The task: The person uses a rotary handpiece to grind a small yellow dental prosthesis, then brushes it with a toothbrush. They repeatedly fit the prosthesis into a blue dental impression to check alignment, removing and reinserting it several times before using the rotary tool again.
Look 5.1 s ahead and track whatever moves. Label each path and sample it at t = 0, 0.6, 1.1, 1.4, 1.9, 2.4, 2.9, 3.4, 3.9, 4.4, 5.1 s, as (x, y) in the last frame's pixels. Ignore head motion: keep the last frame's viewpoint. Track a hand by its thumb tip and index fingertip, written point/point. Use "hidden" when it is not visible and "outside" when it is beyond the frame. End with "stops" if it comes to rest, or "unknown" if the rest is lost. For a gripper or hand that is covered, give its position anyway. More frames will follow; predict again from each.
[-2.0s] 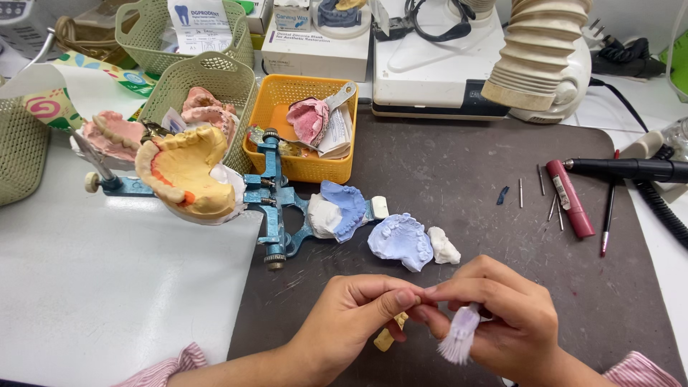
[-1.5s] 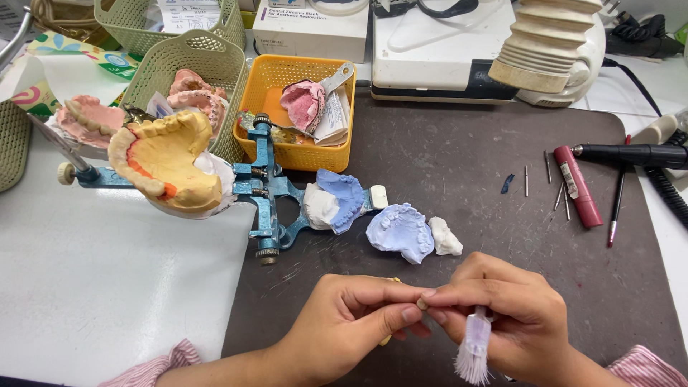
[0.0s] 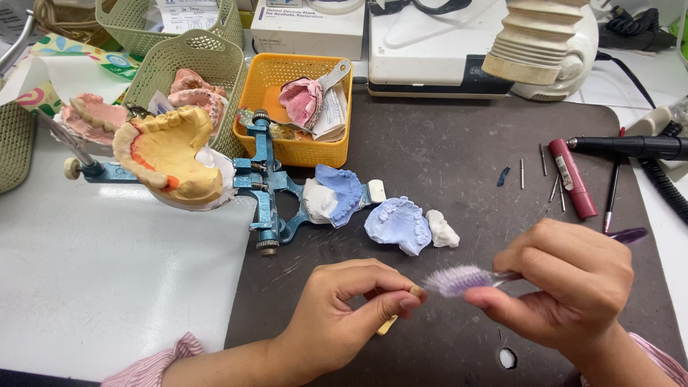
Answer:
purple toothbrush: (514, 274) (494, 284) (500, 277) (509, 267) (501, 278) (485, 304) (492, 307) (494, 308) (498, 309) (500, 309) (494, 304)
small tooth crown: (416, 290) (412, 286) (413, 284) (411, 278) (412, 283) (417, 291) (419, 291) (422, 295) (423, 301) stops
left hand: (409, 302)/(417, 300) (405, 297)/(411, 297) (404, 294)/(416, 292) (399, 285)/(410, 281) (401, 291)/(409, 284) (408, 300)/(417, 296) (407, 296)/(415, 296) (409, 299)/(419, 299) (409, 299)/(421, 305) stops
right hand: (452, 280)/(495, 266) (440, 289)/(485, 278) (458, 287)/(495, 279) (452, 276)/(499, 271) (450, 290)/(498, 285) (434, 311)/(425, 273) (427, 307)/(431, 275) (428, 313)/(429, 284) (427, 319)/(433, 295) (429, 320)/(436, 298) (428, 318)/(432, 294)

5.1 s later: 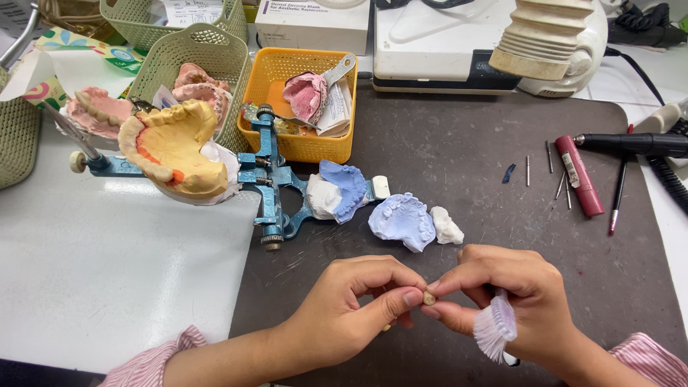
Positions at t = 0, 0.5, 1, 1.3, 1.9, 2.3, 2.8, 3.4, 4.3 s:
purple toothbrush: (501, 301) (506, 304) (502, 308) (500, 319) (496, 326) (495, 328) (495, 333) (495, 334) (505, 281)
small tooth crown: (429, 298) (432, 296) (432, 281) (430, 291) (430, 290) (429, 290) (427, 291) (426, 291) (419, 278)
left hand: (417, 298)/(430, 302) (419, 295)/(431, 299) (420, 302)/(431, 266) (422, 304)/(443, 289) (419, 296)/(437, 281) (417, 296)/(436, 282) (417, 291)/(436, 290) (415, 291)/(436, 288) (408, 282)/(424, 272)
right hand: (433, 314)/(437, 290) (434, 312)/(443, 289) (432, 292)/(447, 274) (432, 305)/(448, 283) (432, 304)/(447, 289) (430, 302)/(446, 290) (426, 306)/(451, 301) (427, 309)/(448, 300) (481, 290)/(491, 276)

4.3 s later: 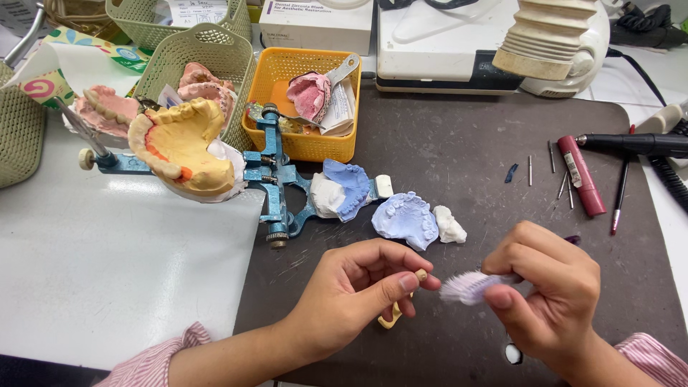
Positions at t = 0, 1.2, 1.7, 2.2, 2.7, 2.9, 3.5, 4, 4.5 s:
purple toothbrush: (507, 278) (486, 254) (497, 253) (500, 200) (503, 187) stops
small tooth crown: (421, 275) (412, 265) (414, 263) (414, 264) (415, 265) (418, 270) (437, 316) (440, 327) (394, 265)
yellow dental arch model: (392, 312) (392, 312) (392, 312) (392, 312) (392, 312) (392, 312) (392, 312) (392, 312) (402, 287)
left hand: (411, 279)/(427, 269) (403, 265)/(417, 261) (403, 265)/(414, 261) (405, 268)/(423, 263) (404, 265)/(421, 267) (405, 269)/(422, 271) (423, 314)/(434, 317) (427, 324)/(443, 324) (385, 278)/(383, 261)
right hand: (483, 287)/(493, 274) (448, 265)/(483, 262) (455, 266)/(491, 263) (478, 194)/(484, 159) (427, 282)/(430, 256) (425, 283)/(434, 261) (430, 320)/(449, 303) (433, 331)/(452, 313) (410, 275)/(401, 258)

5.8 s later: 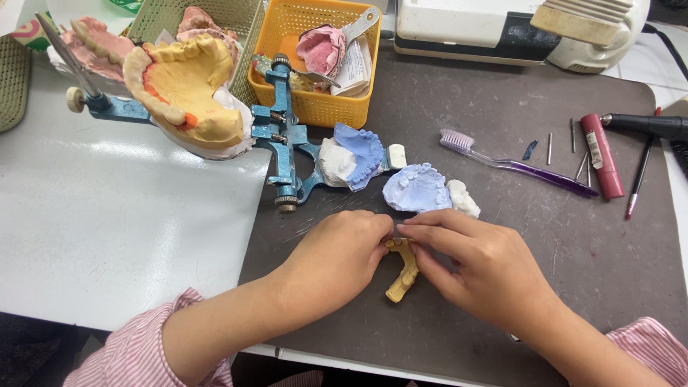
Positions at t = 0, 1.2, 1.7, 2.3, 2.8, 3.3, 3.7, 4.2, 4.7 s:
small tooth crown: hidden (407, 248) (411, 252) (406, 259) (401, 270) hidden hidden hidden hidden
yellow dental arch model: (407, 264) (415, 264) (417, 267) (414, 274) (414, 285) (418, 280) (417, 215) (387, 196) (383, 196)
light blue dental cast: (417, 189) (417, 189) (416, 190) (415, 211) (458, 191) (493, 175) (503, 168) (479, 175) (436, 204)
left hand: (385, 249)/(385, 242) (395, 261)/(393, 247) (400, 265)/(396, 252) (392, 274)/(387, 257) (392, 301)/(404, 265) (391, 307)/(412, 275) (414, 271)/(439, 209) (375, 177)/(413, 171) (374, 194)/(388, 168)
right hand: (416, 251)/(405, 231) (454, 217)/(456, 203) (437, 200)/(445, 171) (432, 223)/(448, 195) (482, 184)/(462, 164) (540, 161)/(468, 151) (558, 141)/(504, 123) (519, 170)/(486, 134) (450, 246)/(446, 163)

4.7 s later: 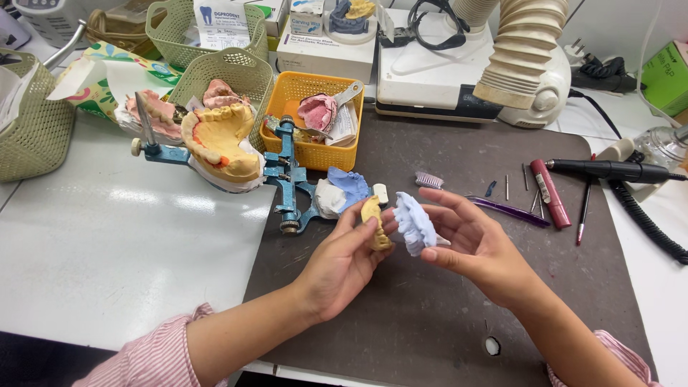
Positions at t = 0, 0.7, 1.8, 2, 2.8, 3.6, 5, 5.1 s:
yellow dental arch model: (374, 220) (385, 222) (393, 228) (390, 225) (394, 233) (409, 260) (420, 291) (419, 292)
light blue dental cast: (414, 224) (415, 225) (421, 230) (418, 226) (417, 225) (423, 236) (426, 260) (426, 261)
left hand: (366, 217)/(378, 198) (391, 237)/(386, 201) (399, 260)/(394, 203) (398, 248)/(391, 203) (389, 232)/(393, 218) (413, 282)/(423, 215) (418, 310)/(431, 232) (419, 312)/(435, 234)
right hand: (426, 256)/(422, 194) (425, 261)/(417, 203) (422, 268)/(432, 221) (418, 259)/(421, 205) (397, 254)/(427, 200) (421, 273)/(430, 215) (420, 311)/(440, 252) (419, 315)/(441, 256)

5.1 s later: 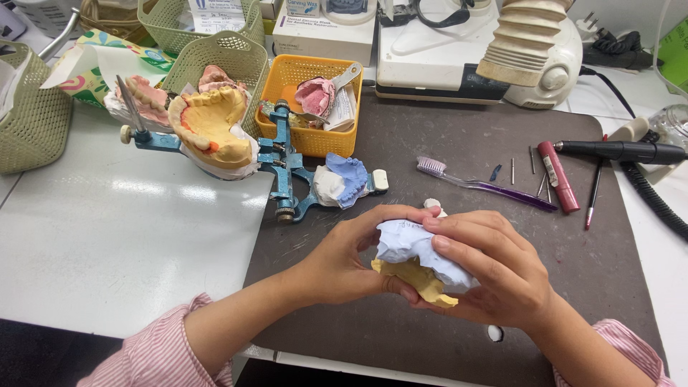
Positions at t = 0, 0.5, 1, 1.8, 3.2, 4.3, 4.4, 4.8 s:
yellow dental arch model: (414, 281) (417, 278) (420, 289) (421, 288) (438, 289) (408, 248) (405, 248) (411, 252)
light blue dental cast: (421, 248) (420, 254) (422, 264) (421, 261) (424, 247) (421, 226) (418, 225) (484, 192)
left hand: (415, 301)/(432, 220) (401, 270)/(424, 215) (403, 276)/(423, 225) (402, 268)/(418, 220) (399, 253)/(416, 215) (397, 236)/(408, 227) (395, 234)/(405, 229) (398, 241)/(413, 226)
right hand: (415, 304)/(436, 243) (414, 290)/(431, 238) (415, 293)/(435, 246) (420, 284)/(435, 239) (417, 280)/(434, 245) (414, 282)/(420, 204) (419, 278)/(416, 203) (538, 179)/(483, 165)

